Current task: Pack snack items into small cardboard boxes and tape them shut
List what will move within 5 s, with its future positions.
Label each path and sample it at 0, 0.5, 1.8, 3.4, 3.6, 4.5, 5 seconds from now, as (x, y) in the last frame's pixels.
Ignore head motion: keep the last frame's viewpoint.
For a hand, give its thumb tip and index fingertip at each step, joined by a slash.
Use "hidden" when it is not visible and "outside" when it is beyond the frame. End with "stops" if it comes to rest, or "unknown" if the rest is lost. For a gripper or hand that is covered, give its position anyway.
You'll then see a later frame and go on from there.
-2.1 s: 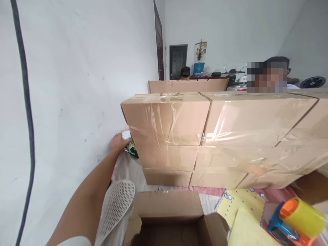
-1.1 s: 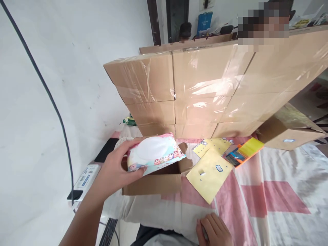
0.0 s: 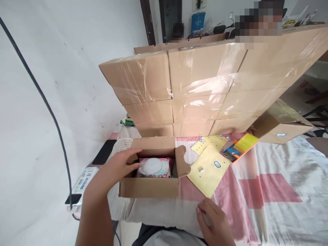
small cardboard box: (151, 171) (142, 170) (148, 169) (154, 156) (158, 153) (153, 153) (153, 153)
orange and blue tape dispenser with yellow tape: (241, 148) (241, 148) (241, 148) (241, 148) (237, 146) (237, 157) (235, 156)
left hand: (140, 162)/(141, 150) (125, 157)/(124, 159) (121, 192)/(112, 180) (160, 163)/(157, 149) (160, 159)/(156, 144) (230, 171)/(228, 163) (232, 169)/(230, 174)
right hand: (199, 208)/(199, 216) (172, 169)/(166, 160) (178, 165)/(175, 149) (253, 143)/(250, 145) (239, 139)/(239, 141) (245, 157)/(234, 151) (246, 154)/(235, 157)

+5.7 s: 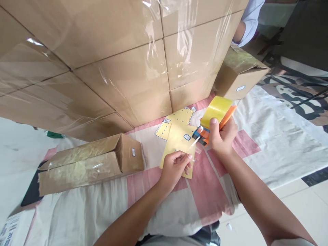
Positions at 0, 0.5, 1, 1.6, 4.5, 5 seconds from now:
small cardboard box: (91, 166) (91, 166) (91, 166) (91, 166) (104, 178) (111, 171)
orange and blue tape dispenser with yellow tape: (214, 120) (199, 137) (205, 129) (211, 120) stops
strip of clear tape: (193, 146) (196, 156) (195, 156) (188, 155) hidden hidden
left hand: (193, 155)/(189, 165) (196, 158)/(194, 168) (191, 154)/(191, 164) (181, 158)/(185, 152) unknown
right hand: (212, 117)/(211, 121) (209, 112)/(200, 122) unknown

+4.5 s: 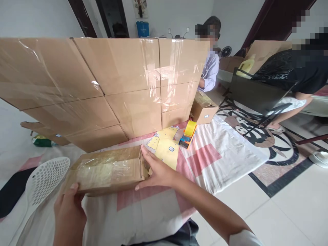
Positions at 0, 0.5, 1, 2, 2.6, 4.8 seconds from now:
small cardboard box: (109, 171) (107, 173) (108, 172) (104, 174) (105, 174) (223, 118)
small white label with blue border: (171, 148) (171, 150) (153, 160) (162, 154) (146, 163) hidden
right hand: (138, 195)/(142, 146) (171, 151)/(173, 151) (156, 156)/(154, 159) (162, 153)/(161, 148) (148, 163)/(147, 153) (213, 135)/(232, 129)

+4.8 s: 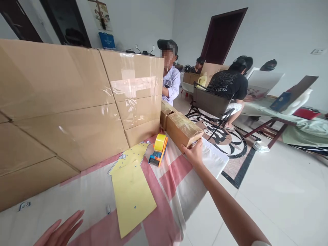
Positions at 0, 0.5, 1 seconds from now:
small cardboard box: (183, 130) (167, 112) (165, 111)
right hand: (182, 145)/(198, 136) (165, 125)/(178, 117) unknown

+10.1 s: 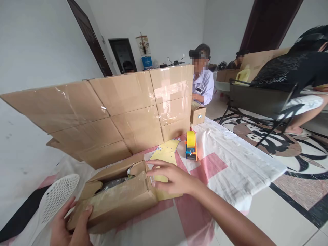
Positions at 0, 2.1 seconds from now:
small cardboard box with a bottle inside: (114, 197) (128, 174)
left hand: (91, 202)/(73, 197) (178, 178)/(181, 165)
right hand: (153, 187)/(143, 175) (183, 141)/(182, 143)

